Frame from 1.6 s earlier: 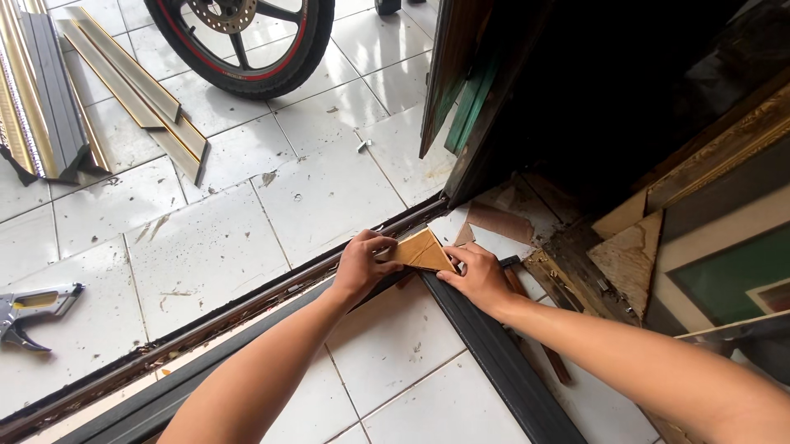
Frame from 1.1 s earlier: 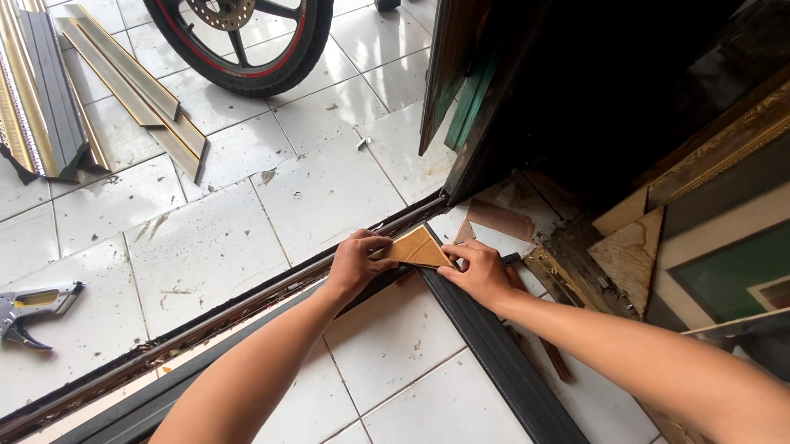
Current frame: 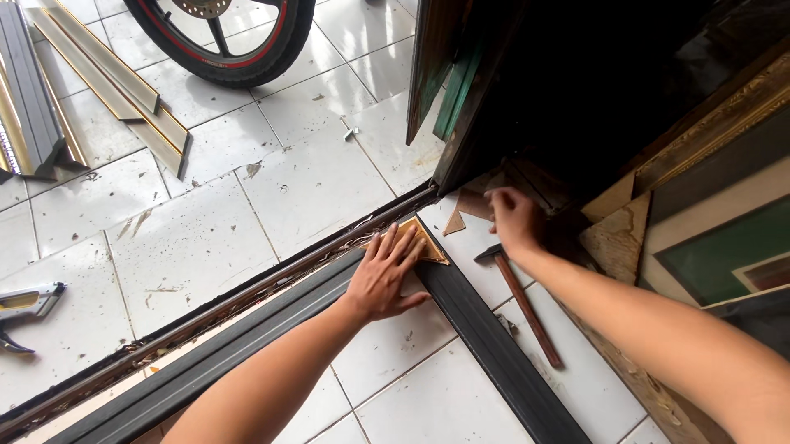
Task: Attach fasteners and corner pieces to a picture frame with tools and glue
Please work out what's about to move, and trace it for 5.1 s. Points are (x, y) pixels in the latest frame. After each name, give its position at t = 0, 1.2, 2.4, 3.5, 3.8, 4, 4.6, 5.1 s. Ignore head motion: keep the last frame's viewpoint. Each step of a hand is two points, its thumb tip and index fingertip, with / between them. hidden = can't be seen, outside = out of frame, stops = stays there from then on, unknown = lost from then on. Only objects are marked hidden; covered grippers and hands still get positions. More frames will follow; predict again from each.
triangular wooden corner piece: (417, 242) (416, 238) hidden (410, 240) (411, 239) (410, 240) (404, 239) (400, 238)
small white glue bottle: hidden hidden (461, 255) (459, 256) (453, 251) (463, 253) (392, 207) (373, 217)
left hand: (429, 297)/(425, 240) (424, 313)/(428, 242) unknown
right hand: (492, 196)/(484, 197) (478, 182)/(485, 192) (458, 261)/(457, 256) (456, 263)/(468, 266) (450, 258)/(459, 262) (458, 260)/(463, 261) (397, 212)/(384, 205) (378, 211)/(369, 217)

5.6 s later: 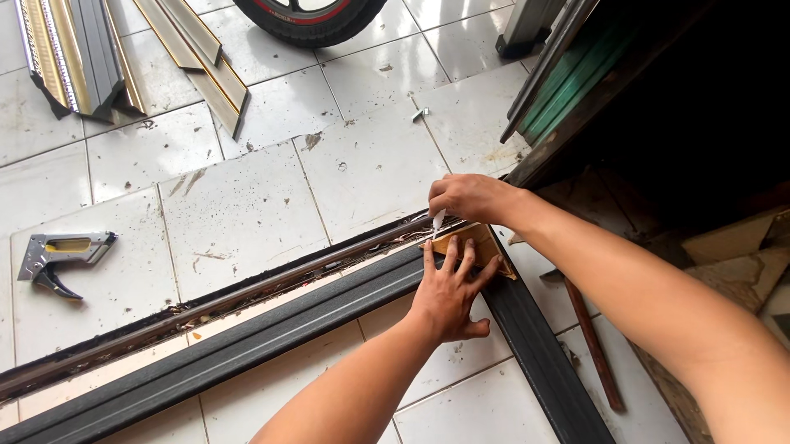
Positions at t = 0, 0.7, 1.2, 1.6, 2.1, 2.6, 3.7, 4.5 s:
triangular wooden corner piece: (474, 245) (476, 245) (477, 245) (477, 246) (482, 249) (489, 250) (495, 252) (482, 248)
small white glue bottle: (439, 217) (461, 212) (472, 210) (496, 204) (542, 287) (519, 289) (524, 293) (516, 218)
left hand: (482, 327)/(499, 260) (483, 327)/(500, 260) (482, 327)/(501, 261) (484, 328)/(502, 262) (475, 311)/(492, 262) (460, 262)/(490, 263) (463, 274)/(486, 268) (481, 319)/(502, 266)
right hand: (448, 207)/(439, 217) (468, 201)/(465, 206) (479, 198)/(477, 205) (504, 193)/(499, 197) (525, 289)/(533, 284) (505, 302)/(515, 295) (519, 299)/(526, 305) (509, 227)/(510, 213)

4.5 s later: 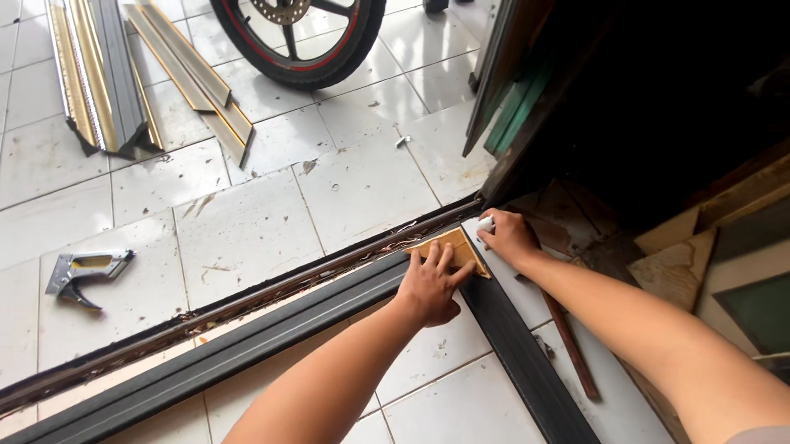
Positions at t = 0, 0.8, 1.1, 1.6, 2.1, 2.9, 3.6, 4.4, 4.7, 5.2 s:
triangular wooden corner piece: (453, 249) (436, 248) (436, 248) (436, 248) (452, 248) (449, 247) (447, 248) (446, 251) (447, 251) (436, 251)
silver and yellow staple gun: (88, 269) (88, 269) (115, 230) (473, 276) (517, 281) (518, 287) (489, 261) (471, 243) (472, 237) (461, 226)
left hand: (454, 312)/(471, 265) (84, 279)/(40, 296) (114, 237)/(124, 240) (499, 325)/(474, 315) (445, 296)/(469, 264) (443, 308)/(468, 263) (436, 311)/(440, 251) (437, 309)/(439, 252) (435, 309)/(438, 251) (410, 242)/(389, 234)
right hand: (481, 234)/(481, 221) (411, 240)/(418, 253) (335, 231)/(346, 247) (444, 259)/(452, 272) (491, 278)/(506, 293) (495, 287)/(506, 295) (460, 237)/(483, 267) (437, 213)/(464, 245) (442, 214)/(469, 243) (460, 232)/(478, 235)

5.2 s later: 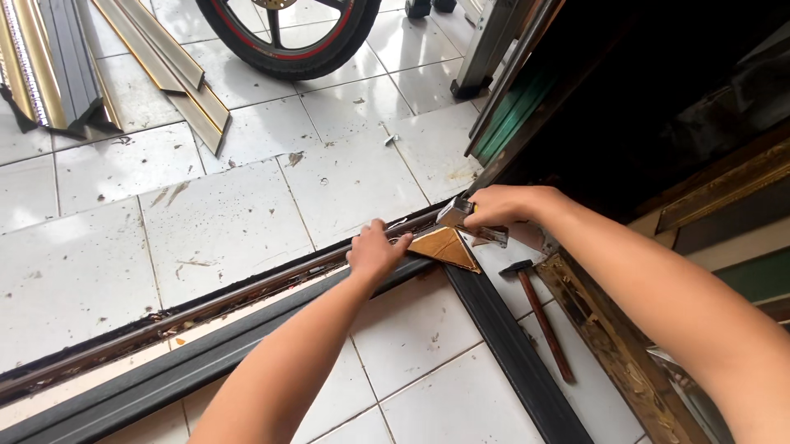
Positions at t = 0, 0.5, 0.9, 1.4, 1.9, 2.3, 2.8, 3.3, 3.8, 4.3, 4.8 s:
silver and yellow staple gun: (470, 222) (458, 226) (451, 221) (434, 239) (423, 235) (474, 246) (471, 235) (487, 258) (480, 260) (485, 260) (448, 246)
left hand: (410, 237)/(386, 230) (402, 237)/(392, 258) (403, 239)/(394, 256) (399, 243)/(392, 249) (400, 245)/(393, 251) (421, 232)/(399, 245) (438, 247)/(399, 253) (446, 250)/(399, 249) (448, 252)/(399, 252) (425, 247)/(395, 248) (424, 244)/(397, 248)
right hand: (467, 228)/(482, 231) (435, 228)/(464, 234) (433, 229)/(463, 236) (408, 242)/(444, 255) (404, 238)/(440, 254) (468, 249)/(476, 256) (448, 232)/(476, 255) (465, 265)/(497, 273) (461, 266)/(491, 274) (475, 268)/(494, 275) (435, 256)/(460, 263)

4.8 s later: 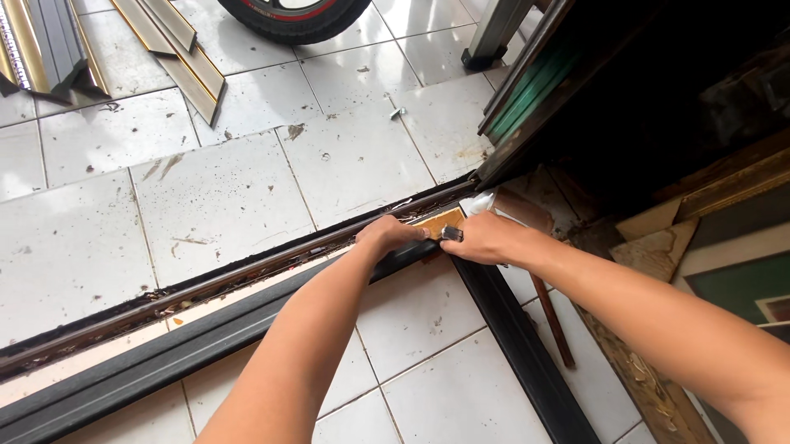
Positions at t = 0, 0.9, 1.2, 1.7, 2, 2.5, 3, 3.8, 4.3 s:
silver and yellow staple gun: (458, 236) (435, 423) (426, 435) stops
wooden-handled hammer: (547, 303) (547, 303) (547, 302) (503, 258) (493, 258) (490, 245) (481, 241) (546, 303) (550, 333)
left hand: (431, 230)/(401, 232) (449, 233)/(404, 240) (431, 222)/(400, 230) (426, 222)/(395, 228) (429, 226)/(399, 229) (424, 224)/(400, 230) (424, 224)/(399, 231) (434, 225)/(408, 234) (415, 229)/(397, 210)
right hand: (443, 244)/(469, 252) (442, 433)/(444, 410) (539, 303)/(548, 270) (497, 261)/(492, 247) (489, 262)/(470, 232) (490, 251)/(476, 223) (480, 251)/(466, 229) (542, 307)/(540, 292) (433, 236)/(426, 223)

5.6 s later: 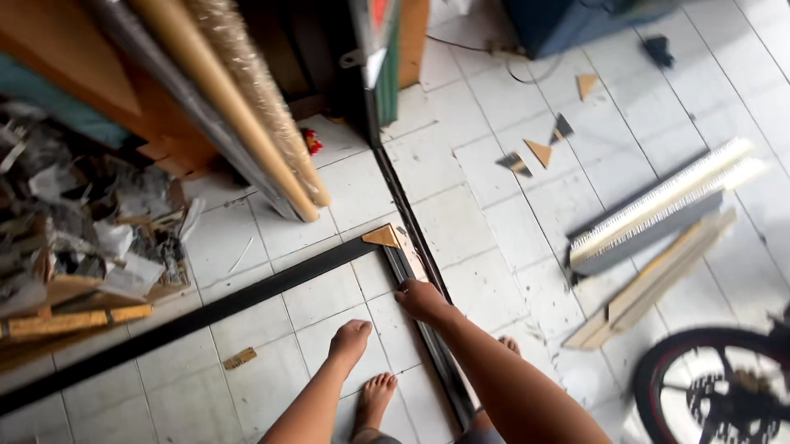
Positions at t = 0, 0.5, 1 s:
large black picture frame: (358, 250) (395, 322) (431, 368)
left hand: (371, 322)/(369, 324) (404, 343)/(406, 348) (439, 384)/(429, 388)
right hand: (396, 293)/(400, 290) (396, 327)/(397, 326) (424, 351)/(415, 353)

